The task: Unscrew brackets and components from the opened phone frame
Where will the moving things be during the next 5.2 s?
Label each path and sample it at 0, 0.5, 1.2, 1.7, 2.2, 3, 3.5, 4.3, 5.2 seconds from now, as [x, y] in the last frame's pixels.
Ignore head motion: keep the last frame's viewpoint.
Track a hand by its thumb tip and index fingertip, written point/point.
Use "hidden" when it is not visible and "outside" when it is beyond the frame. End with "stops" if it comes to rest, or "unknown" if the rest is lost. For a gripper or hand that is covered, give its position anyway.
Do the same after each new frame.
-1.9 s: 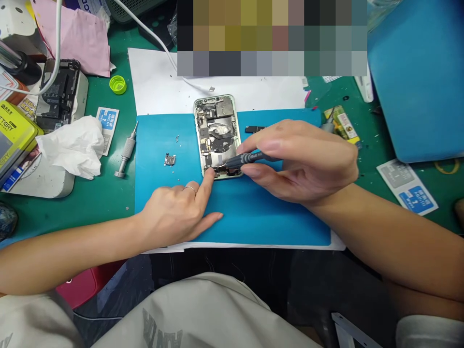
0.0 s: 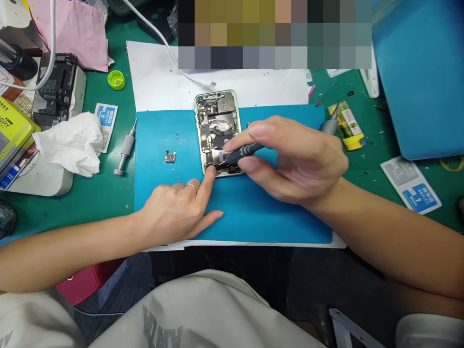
dark grey precision screwdriver: [245, 152] [240, 158] [269, 151] [222, 168] [222, 167] [272, 128] [260, 151] [256, 150] [252, 152]
left hand: [219, 212]/[212, 170] [220, 212]/[212, 169] [219, 212]/[216, 172] [219, 213]/[217, 182] [219, 213]/[217, 181] [220, 207]/[217, 187] [218, 195]/[221, 181] [217, 192]/[213, 196] [218, 194]/[206, 200]
right hand: [239, 162]/[257, 133] [233, 166]/[240, 150] [241, 167]/[301, 136] [217, 179]/[220, 176] [217, 177]/[221, 178] [270, 133]/[300, 94] [253, 143]/[262, 119] [251, 146]/[259, 123] [246, 152]/[253, 123]

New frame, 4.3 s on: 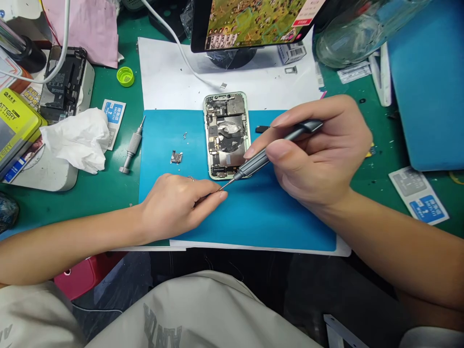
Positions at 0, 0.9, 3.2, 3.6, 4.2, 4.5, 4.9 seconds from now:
dark grey precision screwdriver: [270, 153] [265, 155] hidden hidden [230, 157] [226, 153] [225, 149]
left hand: [224, 194]/[219, 198] [225, 196]/[211, 202] [224, 216]/[219, 174] [224, 216]/[219, 174] [224, 217]/[219, 175] [222, 214]/[215, 173] [221, 212]/[206, 184]

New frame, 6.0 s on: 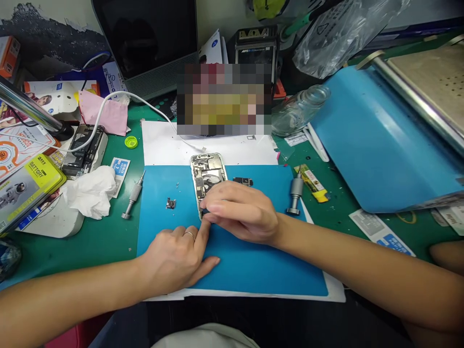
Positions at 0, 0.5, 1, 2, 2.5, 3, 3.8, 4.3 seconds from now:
dark grey precision screwdriver: [204, 211] [210, 212] [218, 213] [270, 178] [274, 175] [279, 171] stops
small black phone speaker module: [243, 182] [243, 182] [243, 182] [243, 182] [241, 178] [235, 207] [225, 211] [228, 215]
left hand: [217, 258]/[201, 230] [219, 260]/[205, 228] [220, 260]/[209, 219] [210, 249]/[204, 209] [210, 249]/[204, 210] [211, 250]/[204, 212] [221, 262]/[221, 215] [222, 263]/[222, 215]
right hand: [209, 217]/[205, 212] [218, 225]/[206, 220] [222, 215]/[229, 204] [289, 188]/[261, 184] [245, 184]/[239, 171] [242, 208]/[234, 198] [226, 215]/[224, 206] [230, 217]/[225, 210]

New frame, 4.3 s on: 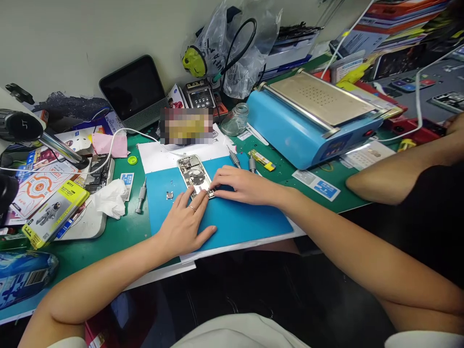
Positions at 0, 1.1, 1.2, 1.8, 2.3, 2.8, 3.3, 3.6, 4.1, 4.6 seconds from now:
right hand: [214, 194]/[211, 193] [216, 187]/[212, 190] [214, 189]/[211, 191] [214, 191]/[213, 193] [216, 189]/[213, 194] [214, 190]/[213, 193] [213, 188]/[211, 194] [213, 185]/[213, 191] [220, 169]/[219, 172] [224, 161]/[222, 166]

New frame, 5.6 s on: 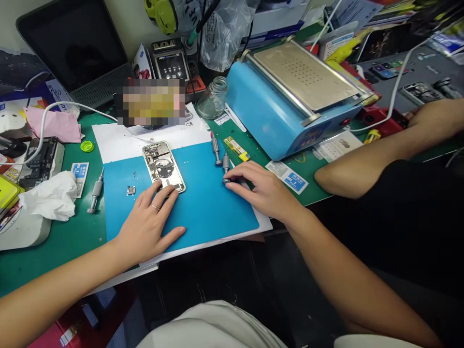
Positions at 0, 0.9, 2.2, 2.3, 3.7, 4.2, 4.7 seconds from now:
silver knurled precision screwdriver: [96, 191] [96, 191] [74, 210] [84, 192] [199, 147] [203, 145] [213, 142]
grey precision screwdriver: [226, 165] [218, 161] [218, 165] [218, 165] hidden hidden hidden
left hand: [185, 230]/[181, 192] [185, 233]/[180, 196] [181, 236]/[178, 210] [182, 236]/[179, 208] [183, 233]/[182, 199] stops
right hand: [228, 183]/[222, 179] [222, 175]/[217, 165] [82, 200]/[85, 208] [94, 193]/[85, 194] [195, 156]/[196, 134] [197, 156]/[204, 132] [207, 149]/[224, 126]

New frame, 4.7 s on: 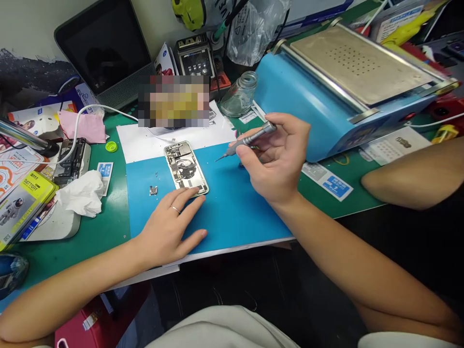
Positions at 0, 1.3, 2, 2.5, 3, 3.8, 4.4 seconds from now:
silver knurled precision screwdriver: [246, 140] [239, 139] [236, 143] stops
left hand: [205, 230]/[208, 197] [205, 175]/[205, 167] [206, 176]/[206, 174] [205, 176]/[206, 173] [206, 178]/[206, 175] [206, 178]/[206, 175] [213, 181]/[203, 173]
right hand: [240, 148]/[263, 123] [232, 145]/[249, 105] [226, 153]/[246, 110] [224, 154]/[247, 111] [224, 158]/[244, 113] [222, 160]/[243, 118] [222, 161]/[243, 122]

